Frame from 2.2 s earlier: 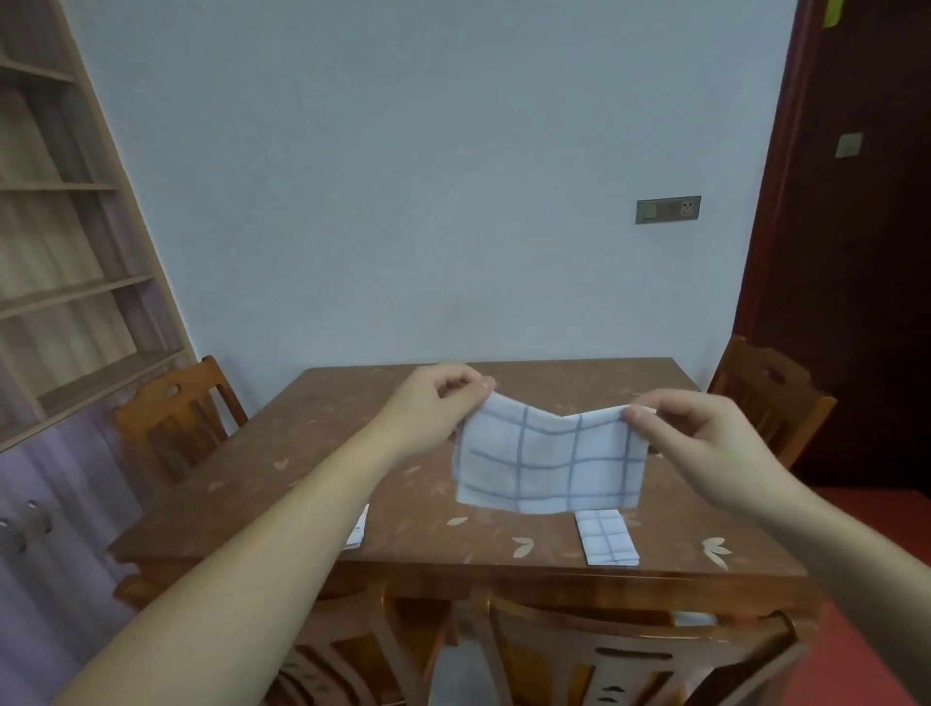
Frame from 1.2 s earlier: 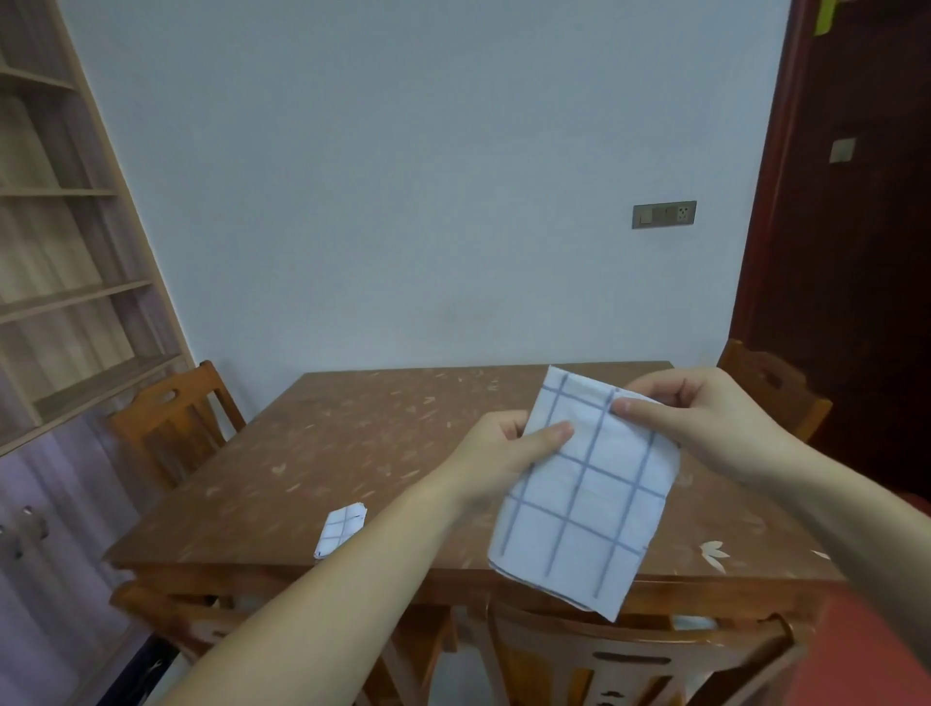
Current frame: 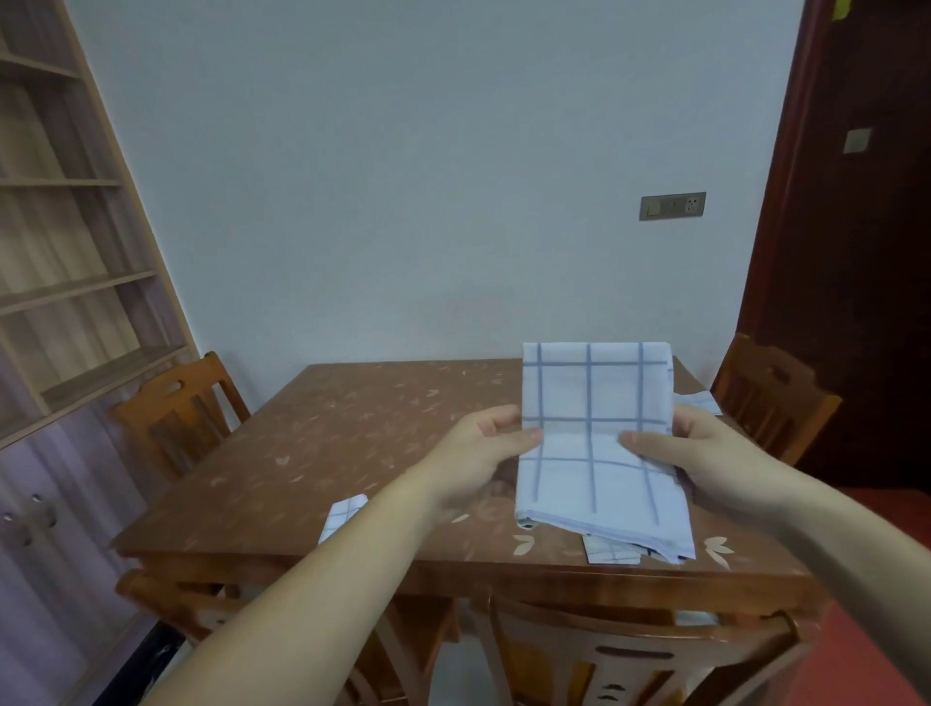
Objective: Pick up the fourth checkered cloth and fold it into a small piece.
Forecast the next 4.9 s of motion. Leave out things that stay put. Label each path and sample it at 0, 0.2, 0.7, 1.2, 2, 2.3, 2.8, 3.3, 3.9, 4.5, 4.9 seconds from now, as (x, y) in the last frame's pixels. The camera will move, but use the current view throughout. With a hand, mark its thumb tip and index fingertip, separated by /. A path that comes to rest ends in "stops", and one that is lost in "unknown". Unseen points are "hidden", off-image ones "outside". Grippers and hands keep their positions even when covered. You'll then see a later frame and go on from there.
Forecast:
white checkered cloth: (599, 445) (599, 470) (594, 477) (588, 503) (285, 491) (14, 575) outside (68, 463) (180, 428) (262, 416) (263, 415)
left hand: (539, 434)/(557, 422) (528, 428)/(551, 423) (551, 410)/(571, 420) (554, 391)/(546, 443) (234, 485)/(249, 481) outside outside (35, 464)/(43, 466) (155, 430)/(169, 426) (240, 418)/(244, 419) (244, 418)/(246, 411)
right hand: (619, 437)/(591, 427) (643, 442)/(604, 451) (619, 423)/(596, 429) (565, 420)/(604, 467) (318, 466)/(299, 497) (52, 550)/(42, 597) outside (74, 475)/(75, 475) (187, 436)/(190, 435) (273, 422)/(280, 424) (276, 417)/(290, 418)

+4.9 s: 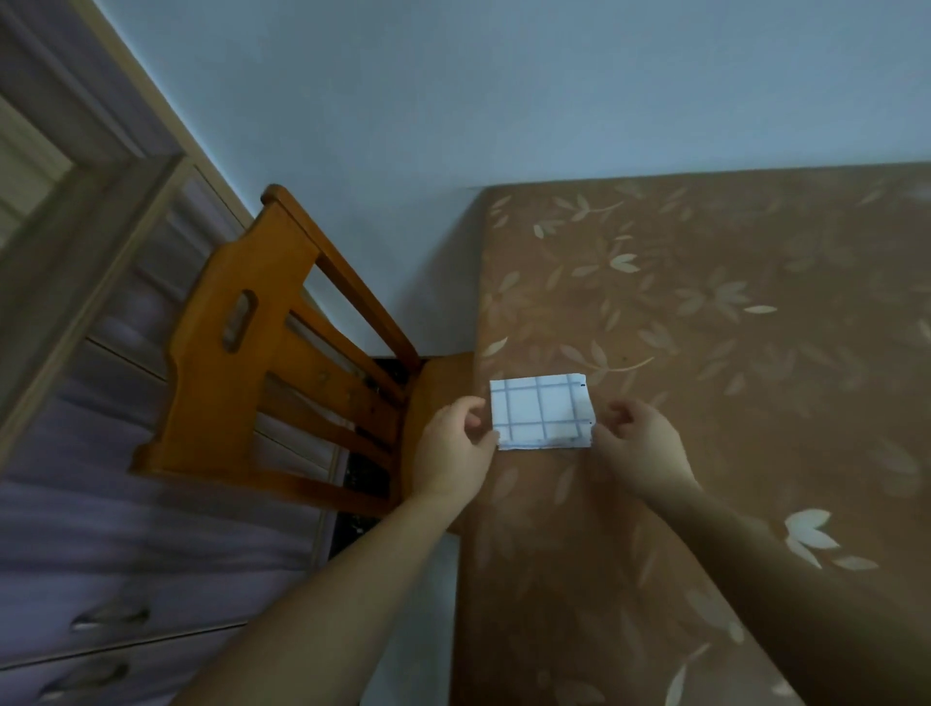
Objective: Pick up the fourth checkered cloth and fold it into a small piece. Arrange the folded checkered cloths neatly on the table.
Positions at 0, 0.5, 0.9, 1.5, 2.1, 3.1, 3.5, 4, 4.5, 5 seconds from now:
white checkered cloth: (541, 412) (539, 406) (528, 385) stops
left hand: (496, 428)/(482, 397) (500, 432)/(504, 422) (490, 412)/(492, 407) (486, 456)/(486, 415) outside outside outside outside outside outside
right hand: (593, 428)/(604, 410) (577, 440)/(576, 419) (564, 413)/(561, 394) (597, 434)/(595, 411) outside outside outside outside outside outside

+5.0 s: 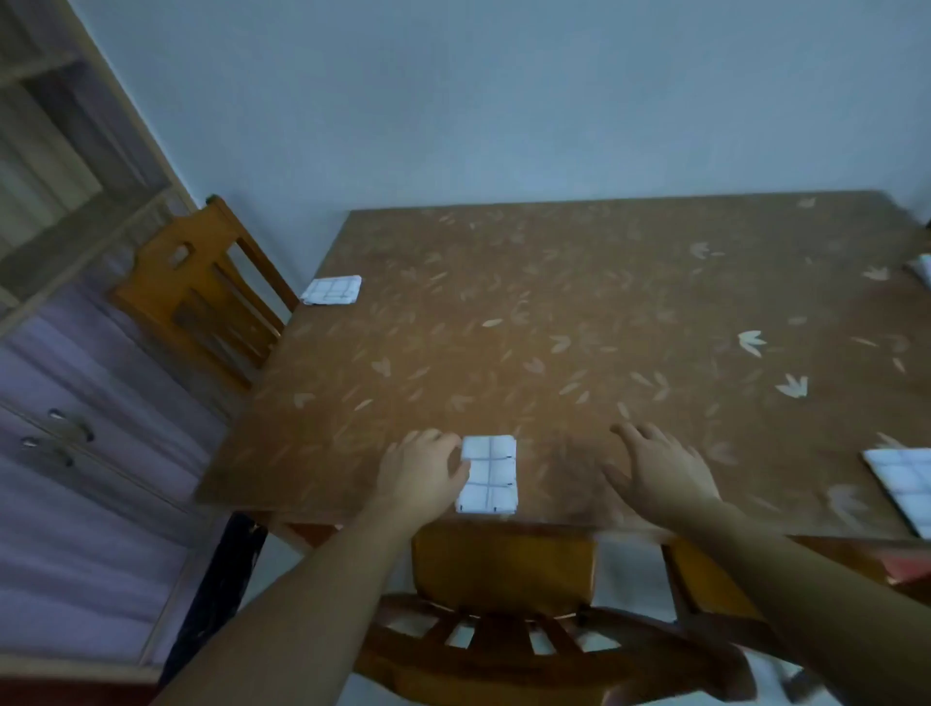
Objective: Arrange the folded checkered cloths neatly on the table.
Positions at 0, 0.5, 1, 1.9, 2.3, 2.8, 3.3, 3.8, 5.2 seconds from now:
white checkered cloth: (906, 486) (906, 486) (906, 486) (906, 486) (924, 492) (900, 480) stops
left hand: (469, 453)/(462, 442) (583, 501)/(558, 451) outside/(885, 580) outside/(915, 520) outside/(920, 513) (913, 516)/(900, 499) (906, 517)/(896, 511) outside outside
right hand: (596, 454)/(608, 418) (865, 543)/(887, 480) outside outside outside outside outside outside outside

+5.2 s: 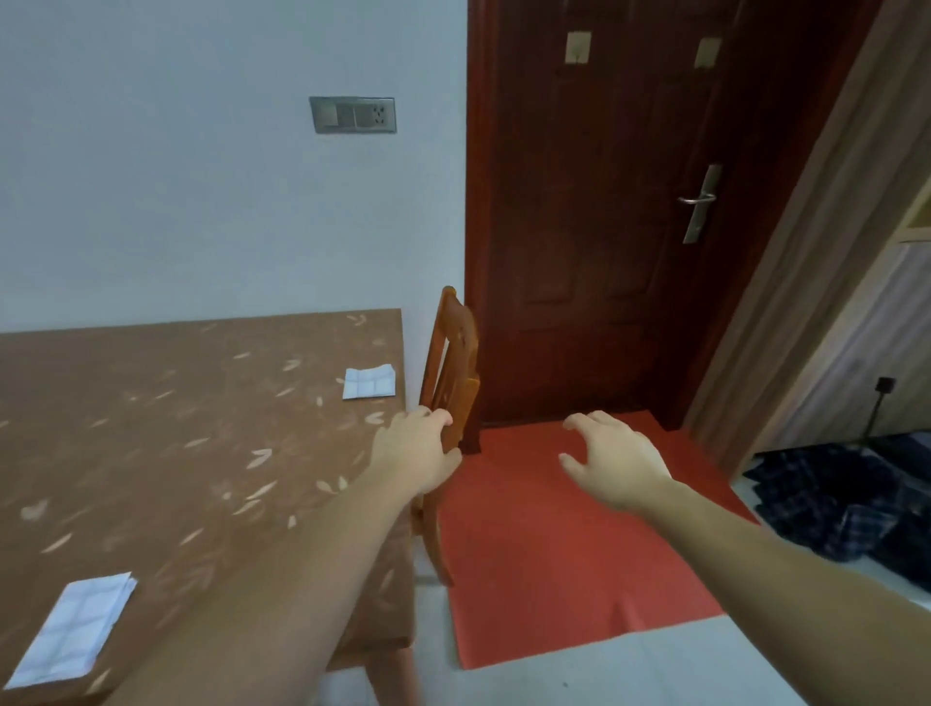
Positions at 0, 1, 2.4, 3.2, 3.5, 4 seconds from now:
left hand: (460, 446)/(452, 419) (431, 350)/(407, 345) (391, 382)/(368, 388) (395, 385)/(390, 389) stops
right hand: (559, 450)/(563, 420) (477, 311)/(464, 304) (374, 373)/(351, 373) (396, 368)/(389, 374) stops

